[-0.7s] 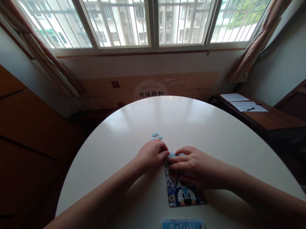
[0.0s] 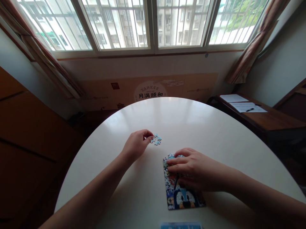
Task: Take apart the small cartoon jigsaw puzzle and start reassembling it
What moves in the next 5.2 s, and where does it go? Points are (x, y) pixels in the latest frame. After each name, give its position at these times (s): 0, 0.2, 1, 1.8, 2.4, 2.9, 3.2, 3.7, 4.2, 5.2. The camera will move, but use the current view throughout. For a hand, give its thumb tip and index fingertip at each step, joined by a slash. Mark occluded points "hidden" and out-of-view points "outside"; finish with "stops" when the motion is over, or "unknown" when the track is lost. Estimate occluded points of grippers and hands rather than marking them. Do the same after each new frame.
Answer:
small cartoon jigsaw puzzle: (182, 181) (182, 181) (178, 178) stops
left hand: (153, 137)/(154, 139) (152, 138)/(154, 138) (163, 153)/(162, 155) (164, 155)/(165, 157) (162, 155)/(166, 154) (163, 155)/(168, 154) (163, 155)/(167, 155) (163, 154)/(165, 154) (163, 154)/(164, 156) (160, 154)/(161, 159)
right hand: (181, 180)/(168, 175) (181, 181)/(168, 175) (176, 178)/(168, 170) (176, 177)/(168, 170) (176, 179)/(171, 173) (177, 180)/(171, 174) (176, 179)/(171, 174) (178, 179)/(173, 171) stops

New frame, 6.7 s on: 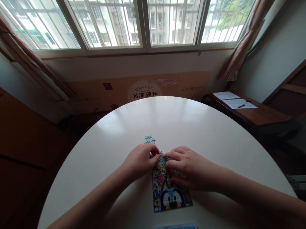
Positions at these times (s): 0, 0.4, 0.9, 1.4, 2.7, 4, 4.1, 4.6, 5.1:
small cartoon jigsaw puzzle: (171, 182) (171, 182) (170, 182) (170, 182) (163, 180) stops
small jigsaw piece: (160, 153) (159, 151) (146, 139) (146, 139) hidden hidden hidden hidden hidden
small jigsaw piece: hidden hidden hidden hidden (157, 155) (157, 155) (157, 155) (157, 155) (145, 138)
left hand: (158, 157)/(159, 158) (156, 151)/(157, 154) (146, 137)/(146, 141) (147, 138)/(146, 139) (154, 155)/(157, 157) (154, 155)/(157, 157) (154, 155)/(157, 157) (154, 156)/(158, 157) (143, 138)/(146, 138)
right hand: (172, 181)/(170, 173) (172, 181)/(170, 173) (172, 181)/(168, 173) (171, 181)/(169, 173) (172, 184)/(159, 171) stops

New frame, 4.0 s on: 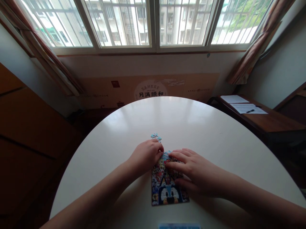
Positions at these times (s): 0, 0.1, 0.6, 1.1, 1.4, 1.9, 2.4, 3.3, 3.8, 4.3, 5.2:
small cartoon jigsaw puzzle: (169, 178) (169, 179) (169, 179) (170, 179) (169, 179) (164, 177) stops
small jigsaw piece: (163, 153) (163, 153) (163, 153) (152, 135) (152, 136) hidden hidden hidden hidden hidden hidden
left hand: (160, 153)/(163, 155) (160, 153)/(163, 155) (160, 154)/(164, 155) (150, 136)/(152, 136) (151, 136)/(152, 135) (159, 144)/(162, 143) (164, 154)/(165, 153) (164, 153)/(164, 152) (162, 153)/(164, 151) stops
right hand: (178, 182)/(165, 168) (178, 182)/(165, 168) (178, 182)/(165, 168) (178, 182)/(166, 168) (178, 183)/(166, 168) (173, 181)/(162, 164) (176, 175)/(168, 165) stops

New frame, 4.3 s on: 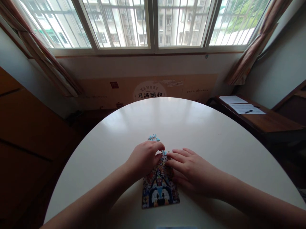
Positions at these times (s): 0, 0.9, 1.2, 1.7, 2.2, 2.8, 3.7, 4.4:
small cartoon jigsaw puzzle: (160, 180) (160, 180) (160, 181) (160, 181) (159, 182) (160, 181) (167, 179) (173, 175)
small jigsaw piece: (164, 153) (162, 152) (160, 151) (151, 138) hidden hidden hidden hidden
small jigsaw piece: hidden hidden hidden hidden hidden (165, 154) (153, 137) hidden
left hand: (159, 155)/(163, 153) (159, 154)/(161, 153) (157, 151)/(160, 151) (148, 138)/(150, 137) (152, 142)/(155, 141) (163, 154)/(164, 155) (150, 138)/(151, 135) (157, 156)/(157, 158)
right hand: (175, 177)/(165, 167) (176, 177)/(165, 166) (175, 177)/(166, 166) (175, 178)/(165, 167) (175, 178)/(164, 167) (175, 177)/(165, 169) (177, 173)/(172, 170) (179, 162)/(174, 162)

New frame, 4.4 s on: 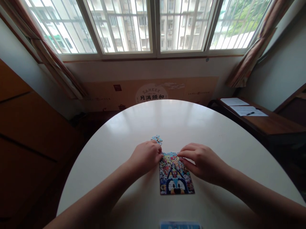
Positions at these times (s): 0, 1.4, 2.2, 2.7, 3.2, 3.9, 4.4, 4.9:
small jigsaw piece: (162, 154) (154, 138) (156, 138) hidden hidden hidden hidden hidden
small jigsaw piece: hidden hidden hidden (165, 154) (165, 154) (164, 152) (154, 138) hidden
left hand: (160, 155)/(160, 157) (154, 139)/(154, 140) (154, 137)/(156, 139) (163, 154)/(164, 156) (163, 154)/(164, 156) (162, 152)/(164, 154) (153, 138)/(153, 139) (157, 142)/(158, 143)
right hand: (181, 160)/(176, 160) (176, 175)/(168, 171) (176, 175)/(167, 170) (175, 175)/(167, 170) (175, 175)/(168, 170) (176, 176)/(167, 170) (176, 176)/(166, 169) (175, 181)/(163, 168)

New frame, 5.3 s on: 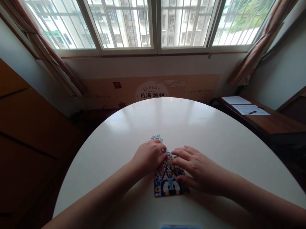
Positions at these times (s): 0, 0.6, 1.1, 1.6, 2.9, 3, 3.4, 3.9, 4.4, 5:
small jigsaw piece: (167, 153) (167, 153) (167, 152) (166, 150) (150, 139) (150, 139) hidden hidden hidden hidden
left hand: (164, 153)/(166, 154) (164, 153)/(166, 153) (165, 151)/(168, 153) (164, 150)/(166, 152) (148, 137)/(149, 137) (148, 137)/(149, 137) (161, 143)/(161, 146) (168, 156)/(168, 157) (167, 157)/(168, 156) (164, 157)/(166, 156)
right hand: (177, 179)/(170, 166) (178, 178)/(170, 168) (179, 179)/(171, 168) (178, 178)/(169, 165) (178, 178)/(167, 163) (179, 178)/(167, 163) (176, 183)/(163, 163) (178, 178)/(169, 168) stops

